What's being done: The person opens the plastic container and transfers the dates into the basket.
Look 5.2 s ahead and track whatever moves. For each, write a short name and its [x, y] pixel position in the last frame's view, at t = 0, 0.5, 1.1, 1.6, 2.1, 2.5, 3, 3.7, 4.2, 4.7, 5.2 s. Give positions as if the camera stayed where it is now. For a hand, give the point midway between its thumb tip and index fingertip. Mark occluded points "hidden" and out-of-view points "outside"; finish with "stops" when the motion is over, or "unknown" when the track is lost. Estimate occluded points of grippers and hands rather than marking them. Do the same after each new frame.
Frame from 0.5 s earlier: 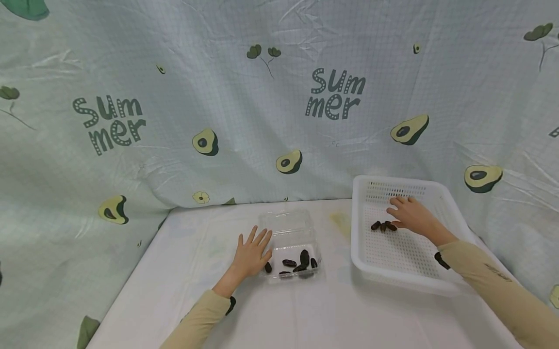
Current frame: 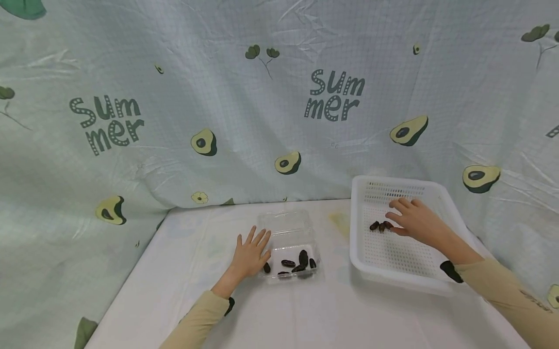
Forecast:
right hand: [382, 222] [373, 235] [326, 256] [301, 263] [290, 261] [286, 263] [283, 266] [284, 265] [284, 262] [284, 258] [287, 256]

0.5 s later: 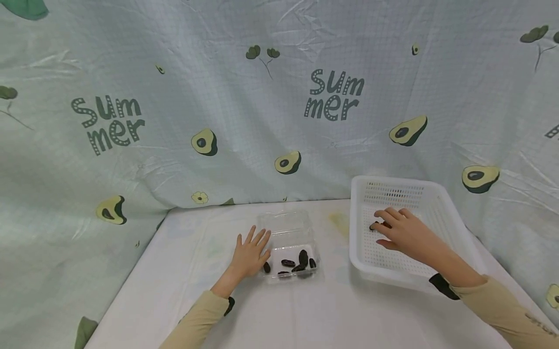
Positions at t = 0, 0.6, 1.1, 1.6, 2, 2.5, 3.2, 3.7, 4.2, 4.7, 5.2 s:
dark brown date: [287, 263] [287, 263] [287, 263] [287, 263] [287, 263] [286, 264] [285, 264] [286, 263] [286, 259] [289, 259] [302, 257]
right hand: [371, 234] [325, 255] [301, 261] [289, 259] [286, 262] [283, 265] [284, 264] [283, 261] [284, 256] [287, 255] [304, 257]

